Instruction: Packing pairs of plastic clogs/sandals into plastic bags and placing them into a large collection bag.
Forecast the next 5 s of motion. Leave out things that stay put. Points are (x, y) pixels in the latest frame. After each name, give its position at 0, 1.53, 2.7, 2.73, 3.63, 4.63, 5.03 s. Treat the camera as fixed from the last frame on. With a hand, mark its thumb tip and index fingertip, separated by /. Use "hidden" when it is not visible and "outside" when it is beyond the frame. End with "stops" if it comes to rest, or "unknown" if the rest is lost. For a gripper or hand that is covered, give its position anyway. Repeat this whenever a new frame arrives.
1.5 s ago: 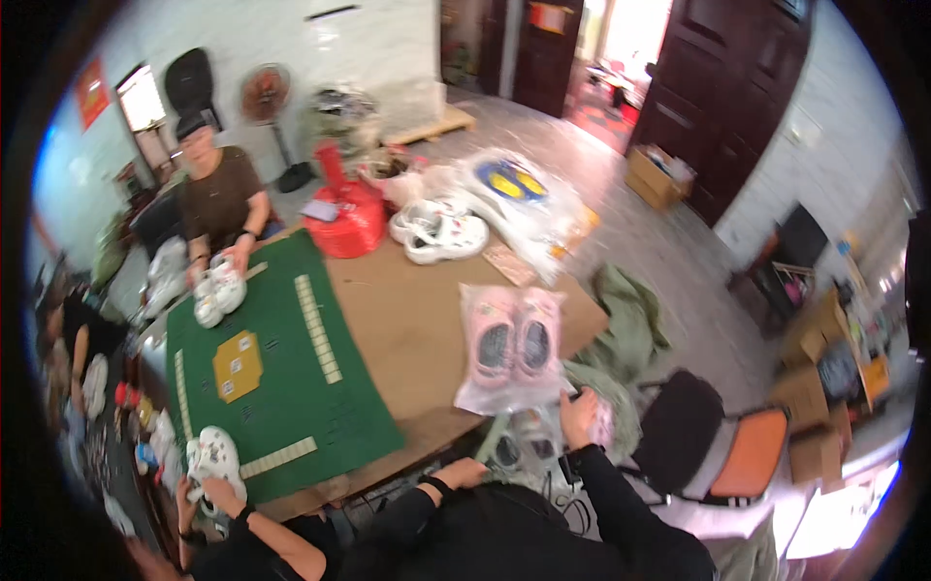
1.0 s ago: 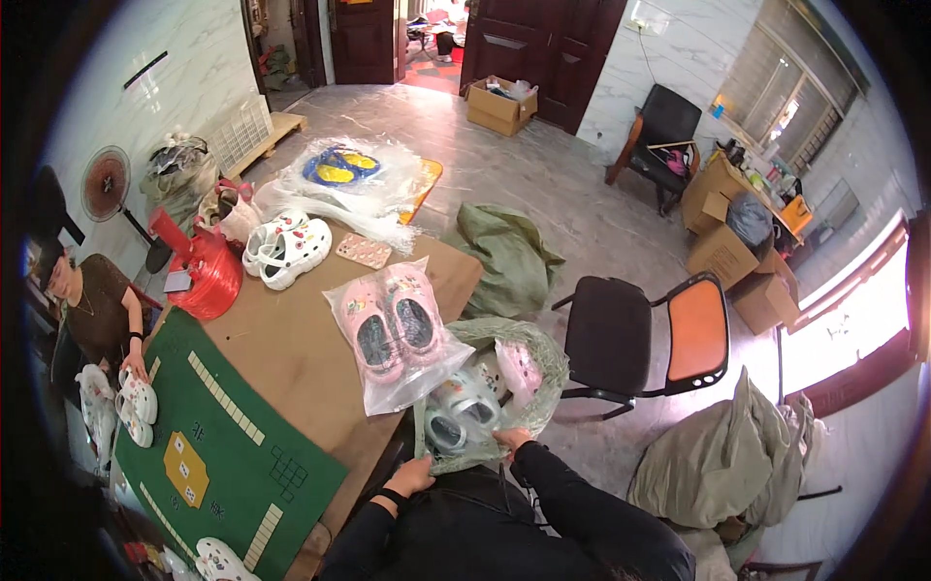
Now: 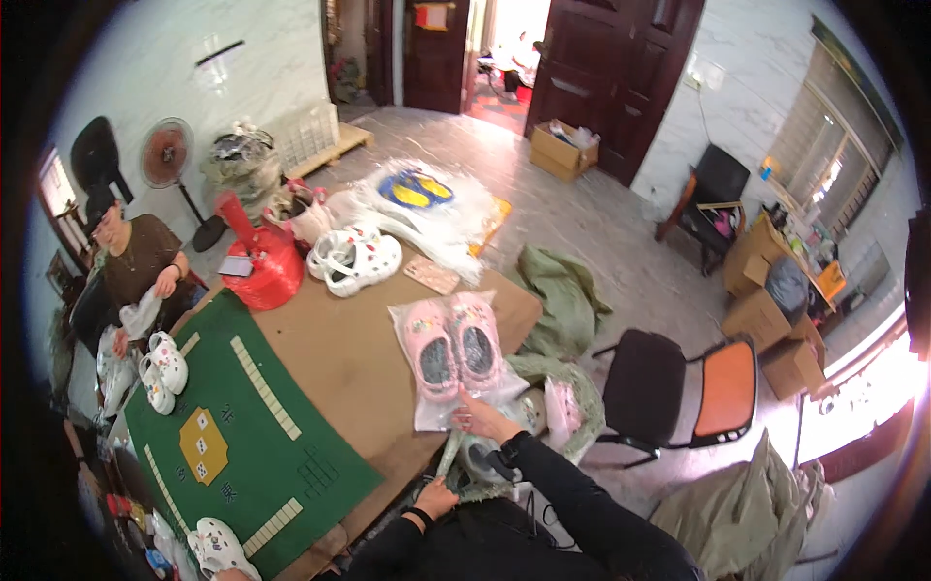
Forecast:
green woven collection sack: (527, 428) (501, 433) (478, 459) stops
bagged pair of pink clogs: (454, 356) (366, 405) (353, 411) (354, 411) (358, 435) (361, 426) (352, 420)
left hand: (449, 499)/(447, 501) (451, 484)/(448, 481) (360, 487)/(353, 465) (362, 490)/(358, 469) (386, 502)/(371, 495) (380, 500)/(351, 484) (368, 491)/(346, 472)
right hand: (462, 392)/(455, 405) (453, 462)/(463, 461) (376, 459)/(370, 449) (379, 461)/(373, 452) (381, 474)/(364, 459) (386, 474)/(376, 464) (351, 498)/(346, 490)

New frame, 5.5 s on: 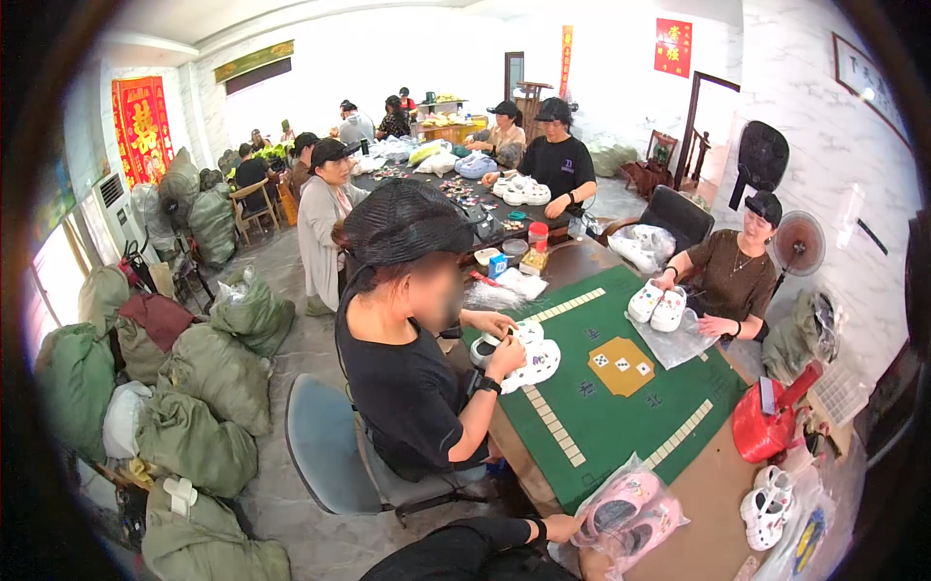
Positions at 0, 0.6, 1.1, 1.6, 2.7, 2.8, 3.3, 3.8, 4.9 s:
pair of white clogs with charms: (518, 356) (518, 356) (518, 356) (518, 356) (518, 356) (518, 356) (518, 356) (518, 356) (624, 382)
left hand: (566, 533)/(589, 508) (562, 527)/(580, 509) (584, 535)/(610, 522) (581, 527)/(609, 518) (559, 517)/(566, 515) (548, 517)/(549, 517) (557, 523)/(549, 526) (553, 523)/(538, 524) (601, 415)/(602, 393)
right hand: (554, 500)/(559, 495) (564, 544)/(569, 541) (576, 548)/(587, 542) (596, 549)/(617, 534) outside/(623, 579) outside outside (600, 565)/(615, 556) (591, 551)/(592, 554)

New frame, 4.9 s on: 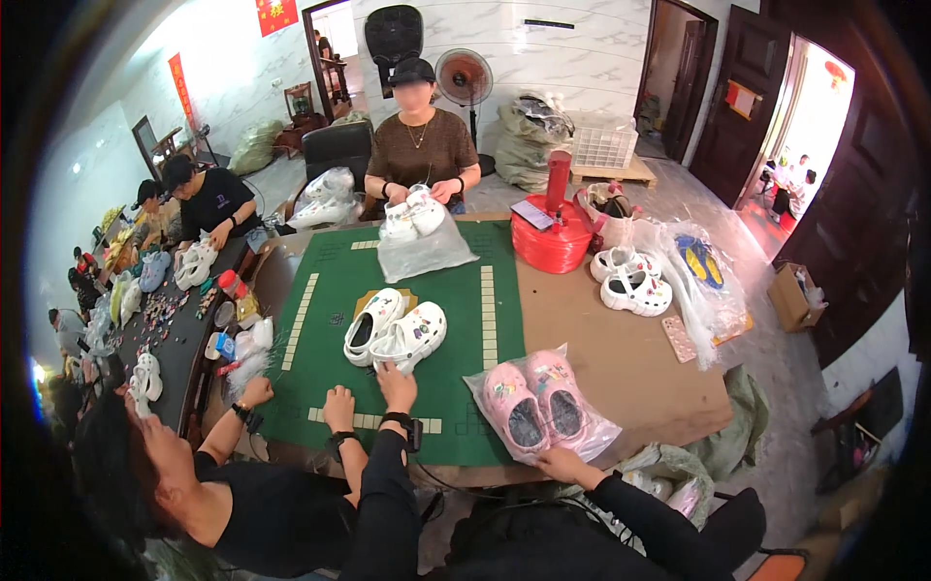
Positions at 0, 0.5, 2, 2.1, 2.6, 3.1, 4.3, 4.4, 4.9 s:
bagged pair of pink clogs: (538, 407) (537, 396) (654, 427) (672, 418) (680, 362) (672, 374) (671, 383) stops
pair of white clogs with charms: (396, 333) (398, 333) (478, 389) (487, 389) (514, 380) (519, 402) (517, 411) stops
left hand: (410, 373)/(391, 359) (380, 367)/(377, 362) (465, 372)/(452, 371) (477, 373)/(464, 373) (513, 387)/(499, 385) (526, 438)/(521, 429) (530, 414)/(536, 398) (528, 413)/(534, 398) (537, 409)/(542, 399)
right hand: (537, 463)/(542, 462) (540, 467)/(544, 468) (672, 354)/(667, 361) (696, 341)/(691, 349) (673, 399)/(673, 392) (646, 417)/(649, 409) (537, 443)/(545, 421) (535, 443)/(543, 419) (555, 445)/(549, 420)

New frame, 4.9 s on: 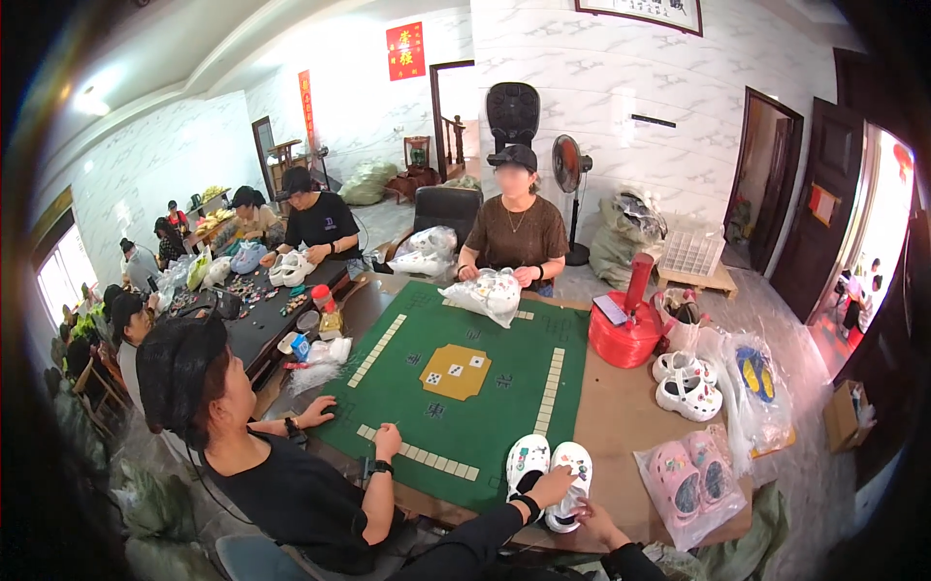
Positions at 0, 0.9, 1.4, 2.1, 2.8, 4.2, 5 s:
pair of white clogs with charms: (548, 476) (547, 476) (547, 477) (565, 495) stops
translucent white plastic bag: (564, 511) (559, 518) (653, 516) (639, 429) (581, 396) (531, 462) (532, 466)
left hand: (568, 484)/(575, 477) (568, 490)/(572, 479) (569, 487)/(572, 476) (607, 496)/(604, 471) (535, 443)/(542, 445) (548, 499)/(548, 474) (514, 487)/(510, 493)
right hand: (574, 521)/(576, 499) (569, 523)/(571, 520) (690, 496)/(689, 495) (620, 486)/(644, 442) (568, 528)/(584, 471) (560, 473)/(558, 470) (545, 476)/(544, 468)

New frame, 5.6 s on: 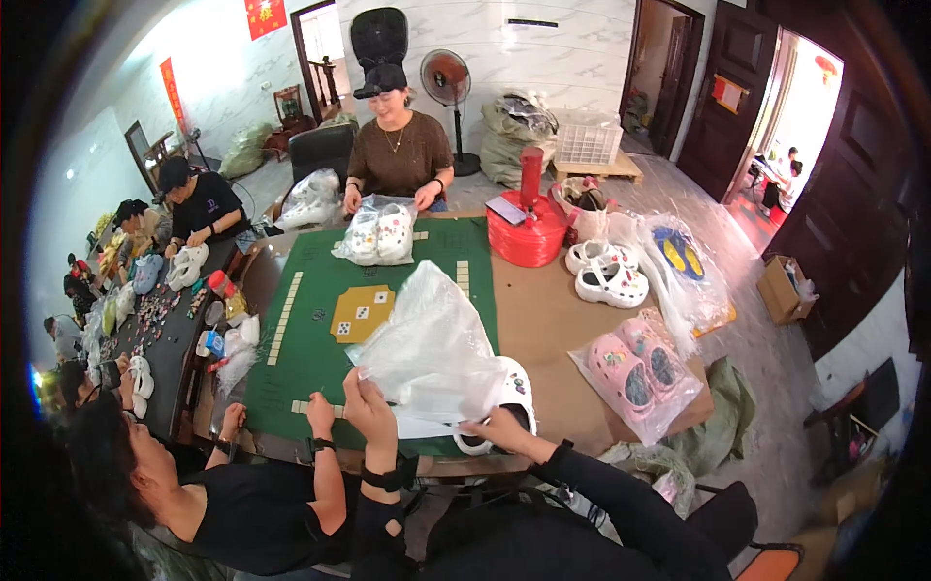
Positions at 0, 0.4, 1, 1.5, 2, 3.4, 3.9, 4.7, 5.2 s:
pair of white clogs with charms: (498, 407) (493, 403) (486, 403) (522, 406) (504, 445) (524, 436) (505, 441) (494, 421) (498, 422)
translucent white plastic bag: (429, 353) (413, 368) (410, 381) (414, 383) (425, 373) (495, 362) (488, 363) (477, 356) (474, 358)
left hand: (363, 378)/(363, 372) (394, 399)/(393, 394) (397, 419)/(397, 421) (412, 414)/(411, 410) (446, 411)/(445, 401) (472, 441)/(476, 433) (471, 445)/(468, 431) (459, 450)/(458, 429) (501, 456)/(506, 436)
right hand: (465, 429)/(472, 420) (491, 423)/(509, 414) (501, 416)/(505, 415) (549, 404)/(556, 400) (539, 448)/(533, 434) (535, 432)/(541, 413) (520, 432)/(525, 413) (518, 447)/(515, 434) (541, 420)/(539, 410)

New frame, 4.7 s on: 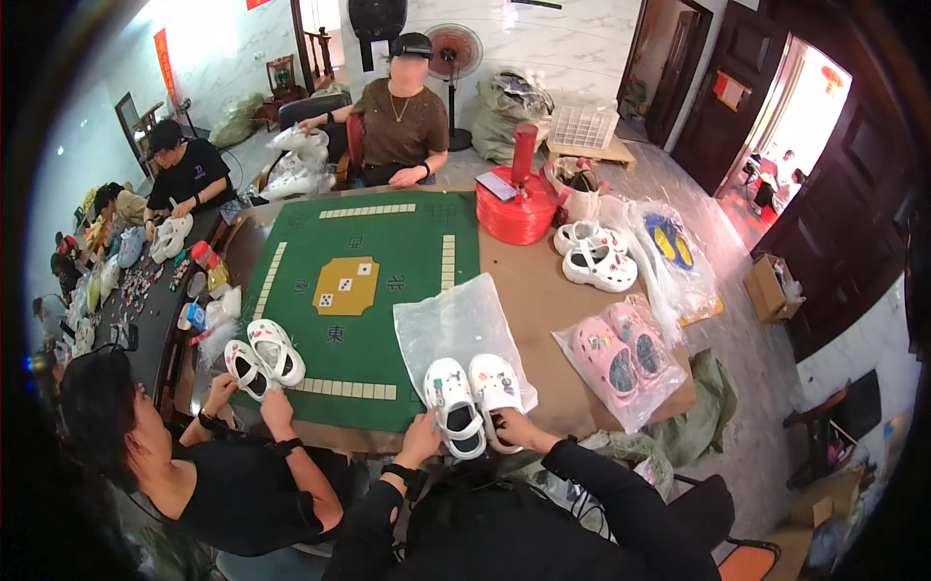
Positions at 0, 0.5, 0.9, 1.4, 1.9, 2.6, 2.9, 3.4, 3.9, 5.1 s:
pair of white clogs with charms: (474, 402) (474, 404) (474, 405) (481, 404) (478, 402) (476, 402) (480, 391) (489, 377) (497, 382) (503, 402)
translucent white plastic bag: (457, 334) (454, 336) (454, 336) (481, 339) (475, 335) (479, 330) (486, 338) (491, 371) (497, 382) (502, 379)
left hand: (438, 430)/(436, 409) (480, 438)/(485, 417) (480, 442)/(489, 423) (446, 428)/(444, 409) (437, 422)/(432, 423) (433, 417)/(438, 418) (423, 401)/(427, 404) (422, 388)/(430, 399) (421, 390)/(432, 402) (408, 358)/(419, 367)
right hand: (497, 429)/(493, 415) (520, 402)/(519, 391) (518, 408)/(520, 403) (526, 421)/(527, 410) (520, 410)/(527, 405) (516, 421)/(513, 428) (523, 406)/(518, 418) (549, 385)/(548, 397) (568, 379)/(571, 392) (590, 346)/(579, 363)

